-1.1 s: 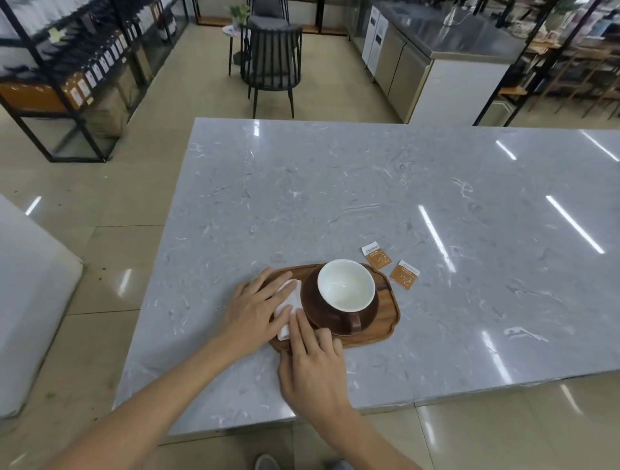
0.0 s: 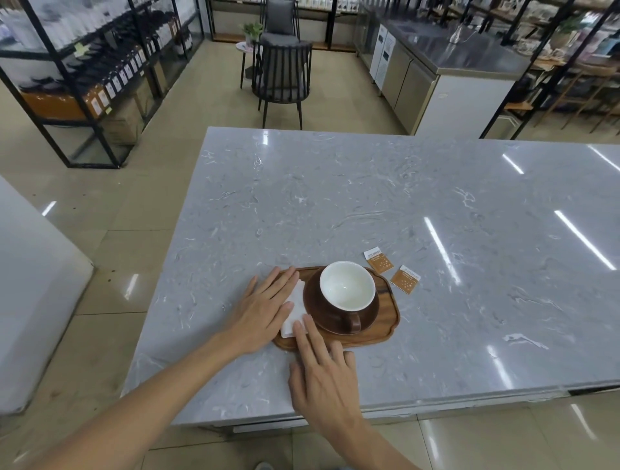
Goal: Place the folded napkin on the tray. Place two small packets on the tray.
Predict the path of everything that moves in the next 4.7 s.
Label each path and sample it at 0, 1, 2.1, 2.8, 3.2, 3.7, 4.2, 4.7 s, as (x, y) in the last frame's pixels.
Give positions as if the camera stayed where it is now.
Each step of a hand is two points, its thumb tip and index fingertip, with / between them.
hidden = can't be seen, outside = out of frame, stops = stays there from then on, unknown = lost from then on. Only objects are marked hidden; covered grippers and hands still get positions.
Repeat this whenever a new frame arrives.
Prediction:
small orange and white packet: (406, 279) (406, 279) (410, 282) (420, 271) (411, 286) (404, 285) (416, 279) (396, 298)
small orange and white packet: (378, 260) (378, 260) (378, 260) (378, 260) (378, 260) (385, 259) (438, 277) (413, 298)
left hand: (288, 301)/(295, 272) (389, 253)/(392, 224) (405, 281)/(399, 261) (423, 271)/(425, 261) (413, 284)/(410, 279) (407, 285)/(404, 274) (423, 280)/(423, 271) (410, 313)/(400, 292)
right hand: (294, 365)/(302, 323) (419, 274)/(425, 254) (411, 288)/(411, 274) (427, 276)/(424, 256) (389, 257)/(377, 239) (386, 267)/(385, 256) (436, 283)/(429, 265) (407, 294)/(402, 285)

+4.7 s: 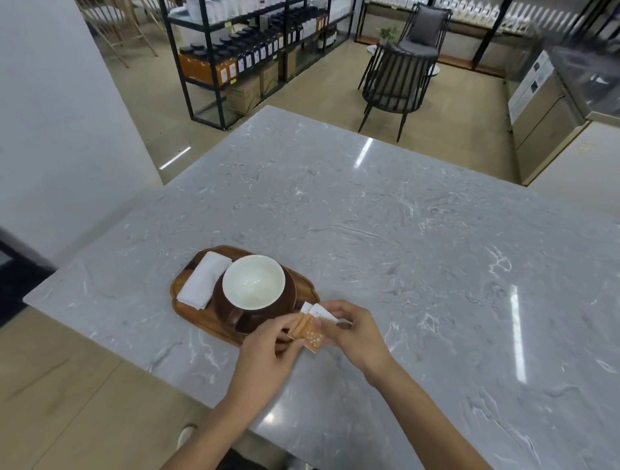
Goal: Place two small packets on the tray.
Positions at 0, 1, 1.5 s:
small orange and white packet: (316, 329) (299, 322) (300, 322)
left hand: (302, 342)/(303, 315) (283, 379)/(284, 339) (284, 379)/(287, 340)
right hand: (316, 323)/(315, 310) (304, 341)/(299, 319) (299, 340)/(299, 314)

